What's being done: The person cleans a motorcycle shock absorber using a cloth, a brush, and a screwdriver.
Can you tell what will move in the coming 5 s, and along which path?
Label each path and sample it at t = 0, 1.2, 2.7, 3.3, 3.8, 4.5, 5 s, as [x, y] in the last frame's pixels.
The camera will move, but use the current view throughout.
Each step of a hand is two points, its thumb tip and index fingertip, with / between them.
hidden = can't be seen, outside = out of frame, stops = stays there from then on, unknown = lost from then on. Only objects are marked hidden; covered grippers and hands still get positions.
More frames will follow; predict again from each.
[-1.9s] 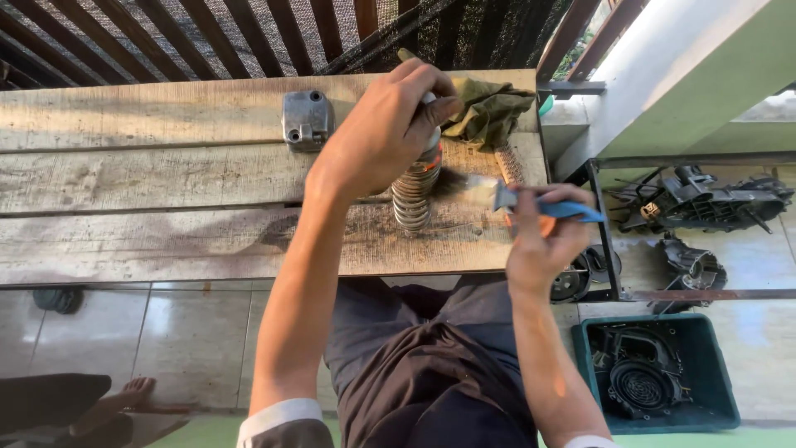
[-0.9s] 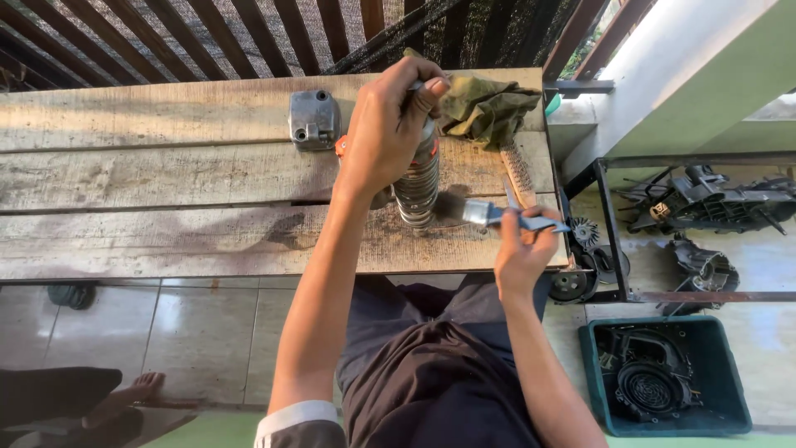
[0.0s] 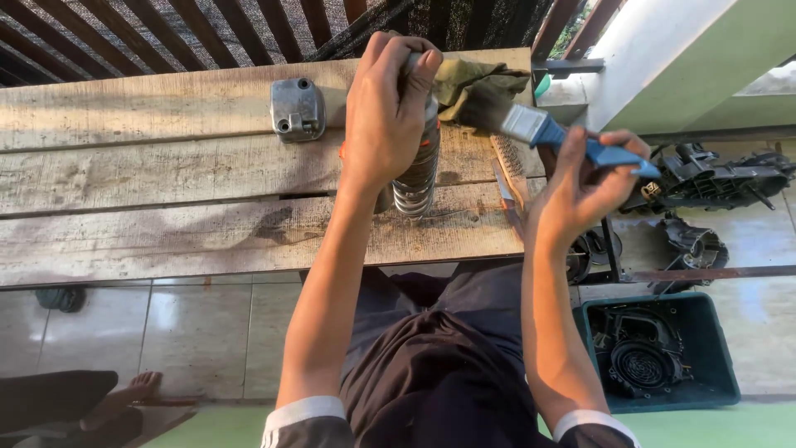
blue-handled paintbrush: [551, 133] [511, 153] [465, 201] stops
knife with dark wooden handle: [510, 207] [510, 207] [511, 180] [472, 146] [475, 139] [467, 140] [467, 142]
left hand: [436, 55]/[429, 54] [421, 57]/[422, 49] [412, 61]/[410, 52] [430, 65]/[427, 55] [426, 58]/[421, 49] [430, 65]/[426, 56] [417, 69]/[410, 66]
right hand: [577, 131]/[600, 139] [545, 156]/[564, 156] [538, 193]/[527, 176] [485, 158]/[476, 129] [484, 150]/[475, 120] [476, 163]/[466, 127] [471, 157]/[461, 125]

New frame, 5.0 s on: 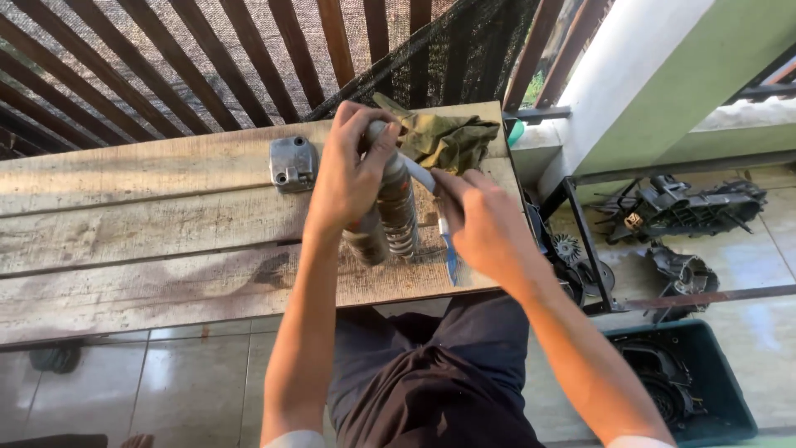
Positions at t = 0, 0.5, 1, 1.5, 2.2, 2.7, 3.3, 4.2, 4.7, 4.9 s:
shock absorber with coil spring and orange cap: [391, 197] [387, 201] [394, 197] [398, 201] [393, 198] [403, 210] [408, 217] [382, 194] [369, 197] [374, 202]
knife with dark wooden handle: [435, 187] [432, 190] [427, 195] [415, 187] [412, 181] [415, 186] [407, 188] [448, 192] [483, 227] [498, 239]
left hand: [395, 128]/[389, 125] [404, 130]/[400, 143] [400, 120]/[396, 148] [392, 113]/[392, 141] [386, 115]/[388, 148] [388, 121]/[392, 152] [374, 127]/[385, 156] [358, 107]/[367, 138] [347, 121]/[353, 157] [363, 129]/[367, 160]
right hand: [446, 198]/[436, 172] [445, 206]/[429, 175] [440, 218]/[427, 180] [430, 215]/[425, 177] [425, 202]/[412, 168] [427, 223]/[420, 176] [419, 216]/[416, 174] [456, 213]/[447, 183] [485, 250]/[488, 230] [498, 256]/[501, 237]

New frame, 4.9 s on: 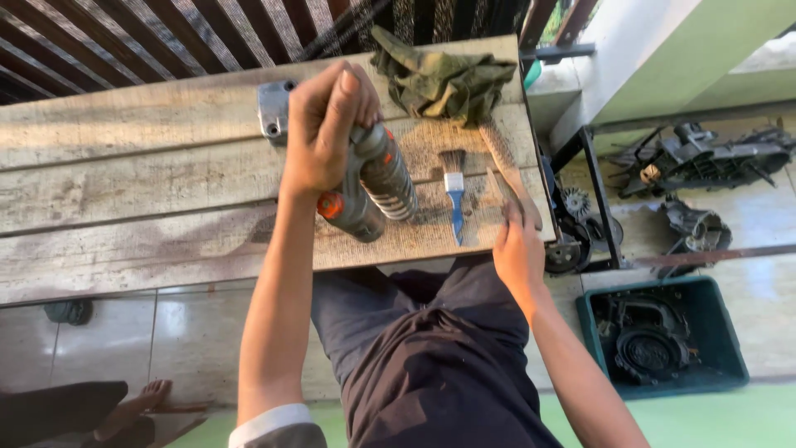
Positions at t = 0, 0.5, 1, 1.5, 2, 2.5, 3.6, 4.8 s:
shock absorber with coil spring and orange cap: [369, 169] [375, 176] [379, 175] [376, 177] [381, 178] [385, 176] [379, 175] [388, 175]
knife with dark wooden handle: [510, 202] [463, 155] [430, 148] [418, 148] [409, 148] [424, 143] [407, 133] [408, 143]
left hand: [351, 82]/[360, 119] [376, 89]/[374, 127] [384, 89]/[381, 125] [379, 91]/[375, 128] [381, 87]/[377, 129] [384, 81]/[384, 118] [379, 83]/[378, 125] [374, 80]/[378, 125]
right hand: [509, 220]/[513, 200] [485, 169]/[478, 138] [442, 158]/[429, 127] [440, 175]/[418, 135] [428, 196]/[417, 143] [446, 160]/[422, 128] [425, 171]/[400, 128] [421, 166]/[406, 127]

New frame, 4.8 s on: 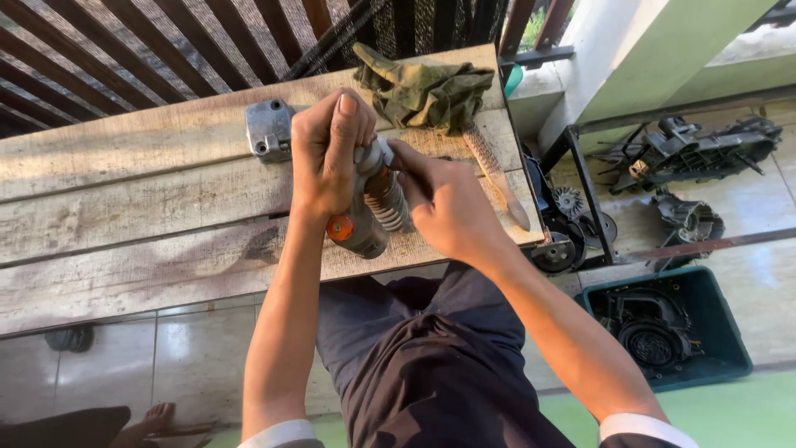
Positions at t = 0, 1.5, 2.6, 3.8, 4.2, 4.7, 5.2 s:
shock absorber with coil spring and orange cap: [371, 187] [376, 185] [390, 193] [385, 197] [381, 194] [363, 181] [361, 191]
knife with dark wooden handle: [389, 154] [392, 151] [391, 153] [384, 163] [425, 177] [484, 194] [456, 178]
left hand: [351, 97]/[359, 138] [344, 88]/[356, 128] [350, 91]/[369, 129] [330, 109]/[361, 140] [333, 100]/[354, 135] [331, 87]/[352, 124] [337, 93]/[355, 132]
right hand: [403, 176]/[386, 139] [403, 172]/[386, 138] [407, 203]/[401, 143] [409, 228]/[393, 164] [433, 202]/[425, 163] [492, 215]/[493, 193] [479, 189]/[466, 162]

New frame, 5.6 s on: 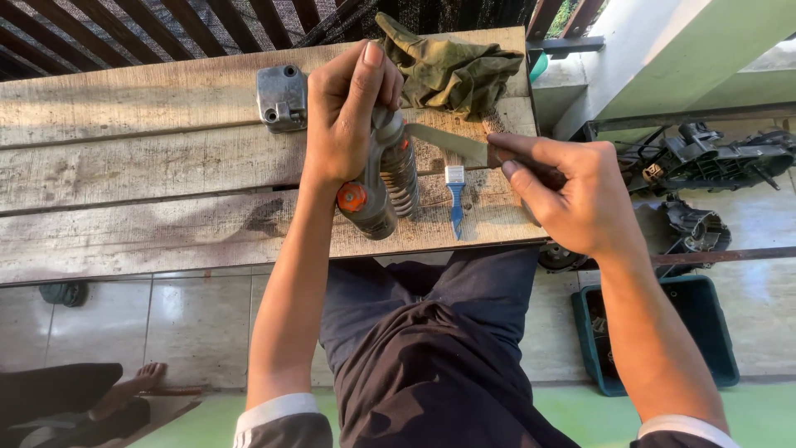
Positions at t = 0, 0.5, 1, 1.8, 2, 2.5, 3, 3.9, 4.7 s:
shock absorber with coil spring and orange cap: [383, 164] [384, 166] [392, 164] [401, 169] [407, 173] [409, 170] [387, 159] [380, 172] [383, 174]
knife with dark wooden handle: [488, 154] [493, 154] [482, 164] [457, 185] [443, 190] [463, 189] [497, 170] [467, 182] [458, 165]
left hand: [371, 52]/[382, 98] [376, 55]/[388, 100] [370, 50]/[391, 98] [361, 59]/[388, 100] [352, 67]/[386, 102] [351, 72]/[386, 99] [391, 48]/[390, 84] [412, 71]/[404, 109] [418, 70]/[404, 110]
right hand: [512, 167]/[495, 140] [520, 167]/[506, 137] [501, 182]/[490, 149] [469, 209]/[466, 199] [451, 216]/[448, 192] [475, 214]/[470, 187] [516, 184]/[504, 153] [494, 199]/[467, 180] [490, 184]/[457, 166]

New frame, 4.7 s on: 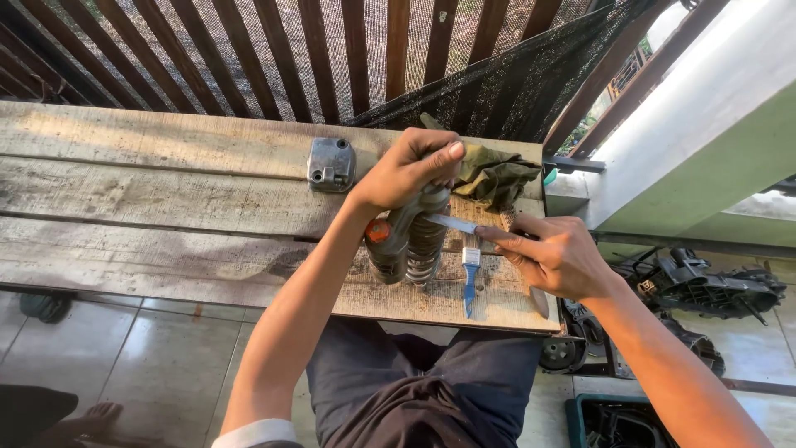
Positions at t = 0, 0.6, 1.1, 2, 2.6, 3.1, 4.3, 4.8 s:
knife with dark wooden handle: [478, 230] [485, 243] [500, 251] [495, 247] [496, 230] [489, 229] [488, 229] [469, 230]
left hand: [461, 147]/[442, 175] [475, 150]/[450, 185] [488, 146]/[460, 181] [482, 148]/[461, 182] [485, 144]/[462, 180] [463, 136]/[443, 173] [473, 132]/[452, 170] [473, 124]/[452, 163]
right hand: [503, 252]/[478, 231] [503, 264]/[485, 244] [511, 266]/[502, 240] [514, 259]/[497, 243] [524, 241]/[499, 226] [515, 240]/[489, 225] [522, 252]/[491, 230] [493, 263]/[471, 231]

